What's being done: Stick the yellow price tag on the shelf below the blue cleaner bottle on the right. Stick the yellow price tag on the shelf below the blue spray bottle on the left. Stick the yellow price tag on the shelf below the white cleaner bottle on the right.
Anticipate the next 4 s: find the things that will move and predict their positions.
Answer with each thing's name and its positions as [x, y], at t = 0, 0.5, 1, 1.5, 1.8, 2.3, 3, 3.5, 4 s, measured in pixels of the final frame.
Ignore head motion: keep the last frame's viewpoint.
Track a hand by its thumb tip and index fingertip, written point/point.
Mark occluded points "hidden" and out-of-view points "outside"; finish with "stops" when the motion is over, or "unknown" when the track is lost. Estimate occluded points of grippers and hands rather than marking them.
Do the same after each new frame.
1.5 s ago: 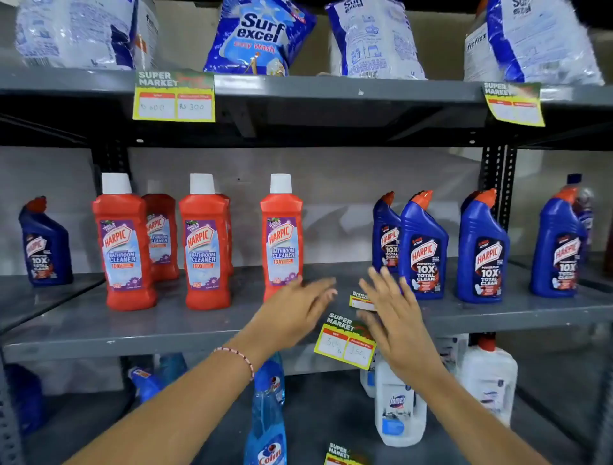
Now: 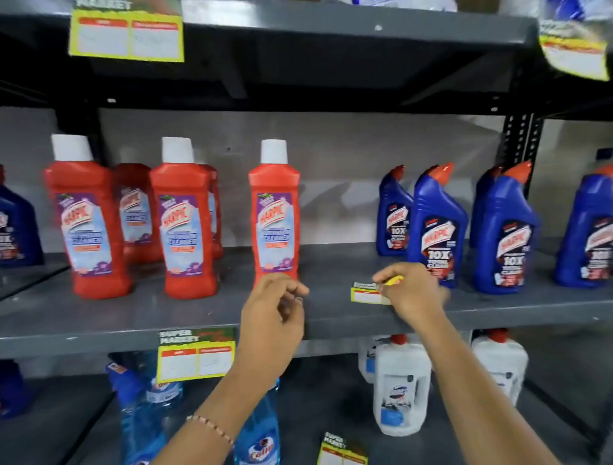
yellow price tag: [373, 292] [501, 324] [506, 326] [518, 323] stops
yellow price tag: [342, 452] [342, 452] [342, 452] [342, 452] [342, 452] [342, 452] [342, 452] outside outside
left hand: [292, 306]/[305, 296] [508, 303]/[504, 300] [527, 307]/[512, 304] outside/[358, 457] outside outside outside outside outside
right hand: [377, 282]/[372, 283] [526, 309]/[530, 299] [542, 307]/[563, 301] [441, 430]/[436, 418] outside outside outside [341, 459]/[339, 453] outside

